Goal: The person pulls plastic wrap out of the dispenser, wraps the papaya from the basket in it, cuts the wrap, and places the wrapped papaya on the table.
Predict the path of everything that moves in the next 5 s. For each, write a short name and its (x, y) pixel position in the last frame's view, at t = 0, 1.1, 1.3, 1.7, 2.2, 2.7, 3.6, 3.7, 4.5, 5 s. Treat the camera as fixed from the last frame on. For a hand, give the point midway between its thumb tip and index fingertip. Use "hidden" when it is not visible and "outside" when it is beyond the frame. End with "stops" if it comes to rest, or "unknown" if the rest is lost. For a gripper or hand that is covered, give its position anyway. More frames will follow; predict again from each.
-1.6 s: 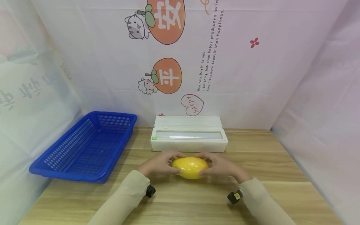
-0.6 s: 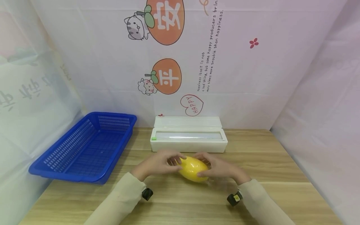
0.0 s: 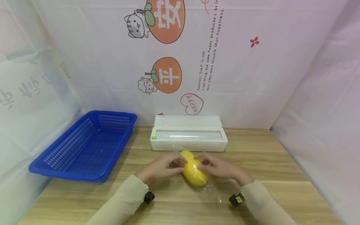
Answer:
left hand: (189, 166) (189, 180) (195, 186) (197, 180) (193, 177) (193, 176) (194, 171) (194, 170) (195, 176) (194, 171)
right hand: (199, 162) (199, 163) (200, 163) (200, 163) (204, 167) (199, 173) (199, 168) stops

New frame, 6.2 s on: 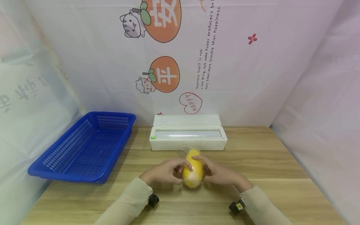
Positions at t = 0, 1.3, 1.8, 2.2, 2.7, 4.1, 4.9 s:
left hand: (191, 177) (193, 175) (186, 164) (190, 159) (194, 156) (197, 153) (194, 155)
right hand: (201, 168) (202, 158) stops

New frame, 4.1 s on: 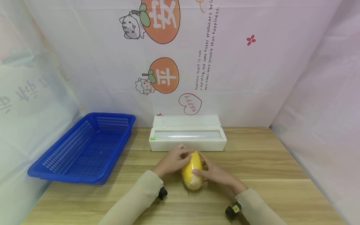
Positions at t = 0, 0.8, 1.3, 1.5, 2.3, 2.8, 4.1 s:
left hand: (197, 153) (193, 156) (193, 157) (194, 157) (194, 163) (191, 164) (185, 165)

